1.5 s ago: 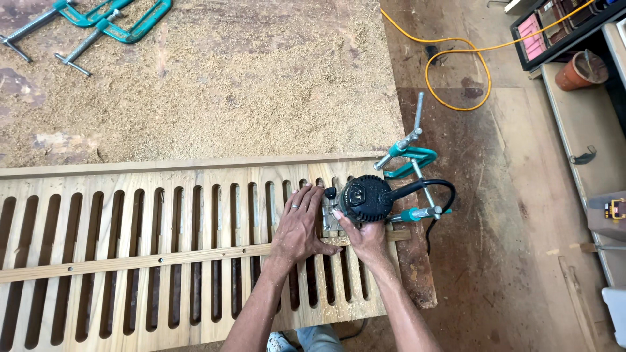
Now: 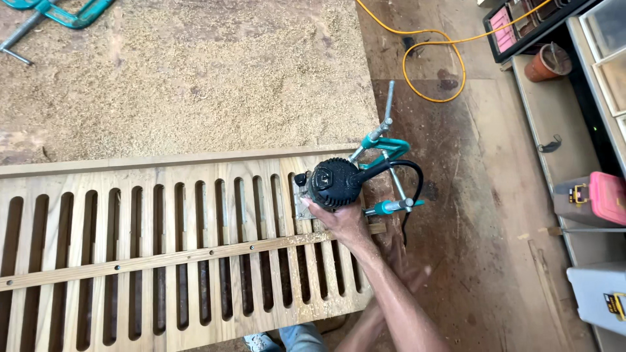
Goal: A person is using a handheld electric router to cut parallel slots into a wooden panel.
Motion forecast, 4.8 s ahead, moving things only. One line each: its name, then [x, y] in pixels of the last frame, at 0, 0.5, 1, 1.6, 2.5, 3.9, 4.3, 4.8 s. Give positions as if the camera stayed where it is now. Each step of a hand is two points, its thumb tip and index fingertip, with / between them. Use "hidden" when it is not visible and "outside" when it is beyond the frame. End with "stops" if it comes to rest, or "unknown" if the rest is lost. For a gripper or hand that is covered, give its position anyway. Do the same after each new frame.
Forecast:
black and teal handheld electric router: [331, 186] [335, 188] [338, 190] [338, 188] [341, 195] [334, 166] [339, 197] [333, 158]
right hand: [308, 202]/[321, 182] [311, 207]/[321, 187] [312, 205]/[319, 197] [313, 202]/[323, 185] [315, 207]/[329, 187] [306, 180]/[324, 159] [309, 203]/[324, 183] [309, 171]/[324, 153]

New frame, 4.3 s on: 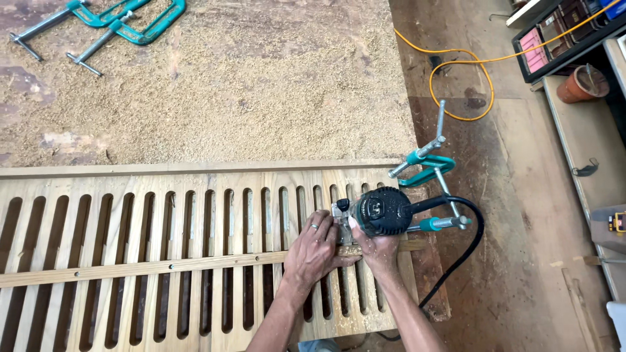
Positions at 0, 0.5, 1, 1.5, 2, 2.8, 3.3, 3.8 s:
black and teal handheld electric router: [377, 214] [373, 175] [375, 207] [372, 189] [372, 170] [378, 199] [381, 208] [379, 200]
left hand: [359, 266]/[336, 224] [365, 259]/[335, 195] [331, 231]/[329, 202] [336, 222]/[333, 199] [337, 205]/[336, 187] [351, 242]/[343, 216] [351, 250]/[343, 222] [348, 236]/[339, 199]
right hand: [346, 218]/[361, 199] [347, 186]/[361, 170] [350, 219]/[363, 195] [348, 200]/[357, 184] [345, 184]/[362, 165] [356, 191]/[355, 194] [358, 198]/[358, 201] [357, 188]/[360, 192]

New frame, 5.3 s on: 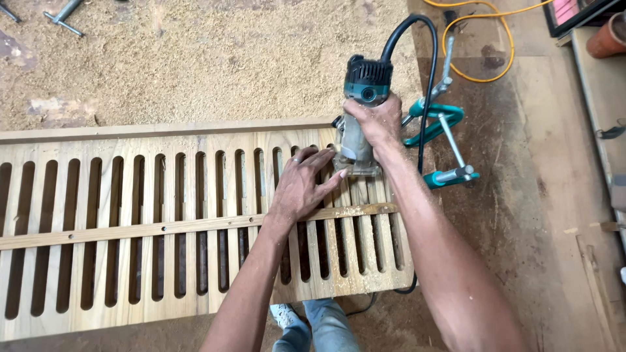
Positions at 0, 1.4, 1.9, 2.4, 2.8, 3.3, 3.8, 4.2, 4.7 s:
black and teal handheld electric router: [363, 110] [352, 146] [355, 158] [354, 160] [354, 161] [354, 164] [354, 157] [354, 141] [352, 135]
left hand: [344, 175]/[336, 154] [328, 196]/[316, 156] [328, 200]/[319, 161] [330, 199]/[319, 162] [333, 199]/[319, 161] [330, 195]/[315, 159] [330, 185]/[312, 151] [330, 175]/[312, 147] [328, 167]/[313, 144]
right hand: [339, 104]/[357, 99] [332, 154]/[353, 149] [325, 155]/[329, 161] [320, 167]/[339, 153] [325, 158]/[344, 149] [323, 167]/[342, 148] [323, 165]/[349, 147] [325, 150]/[349, 128] [323, 140]/[344, 120]

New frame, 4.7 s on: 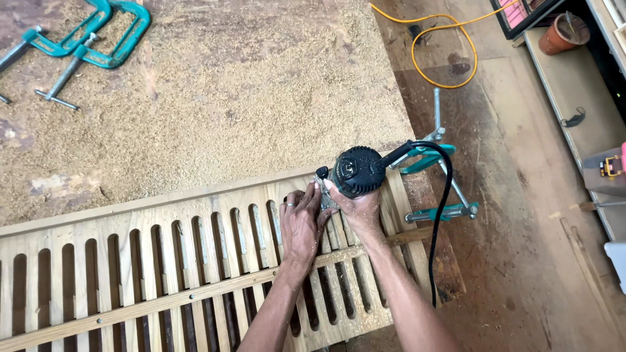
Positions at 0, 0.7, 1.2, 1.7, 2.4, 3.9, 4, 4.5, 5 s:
black and teal handheld electric router: [354, 174] [353, 176] [358, 197] [357, 188] [361, 186] [365, 205] [366, 204] [366, 212] [363, 216]
left hand: [337, 209]/[318, 186] [349, 270]/[317, 192] [345, 264]/[321, 211] [350, 265]/[333, 224] [342, 274]/[339, 238] [348, 268]/[324, 200] [349, 268]/[324, 200] [348, 266]/[325, 206] [351, 268]/[323, 209]
right hand: [328, 183]/[345, 161] [328, 189]/[340, 165] [333, 209]/[347, 187] [328, 205]/[345, 180] [332, 198]/[354, 173] [335, 215]/[347, 196] [336, 213]/[347, 195] [337, 223]/[347, 203] [329, 226]/[347, 208]

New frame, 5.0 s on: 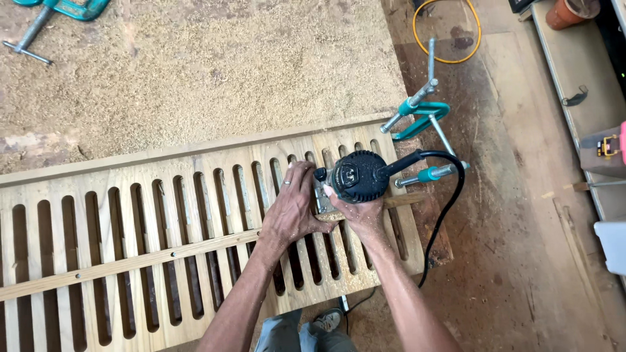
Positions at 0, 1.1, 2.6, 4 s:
black and teal handheld electric router: [356, 179] [350, 149] [357, 162] [353, 136]
left hand: [342, 229]/[316, 171] [347, 226]/[311, 162] [277, 170]/[283, 155] [340, 196]/[315, 159]
right hand: [322, 190]/[341, 171] [313, 165]/[334, 143] [325, 167]/[334, 153] [322, 150]/[335, 127]

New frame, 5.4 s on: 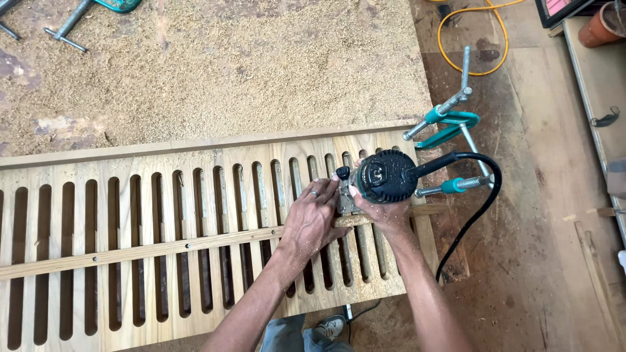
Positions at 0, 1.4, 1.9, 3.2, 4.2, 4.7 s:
black and teal handheld electric router: [381, 179] [372, 141] [375, 150] [369, 137] [372, 126] [407, 121]
left hand: [349, 234]/[337, 193] [335, 183]/[332, 162] [360, 205]/[334, 174] [351, 197]/[339, 177] [326, 193]/[326, 187] [447, 292]/[449, 253]
right hand: [349, 188]/[357, 173] [335, 155]/[353, 133] [335, 163]/[348, 141] [338, 149]/[353, 136] [343, 119]/[354, 115] [389, 106]/[391, 98]

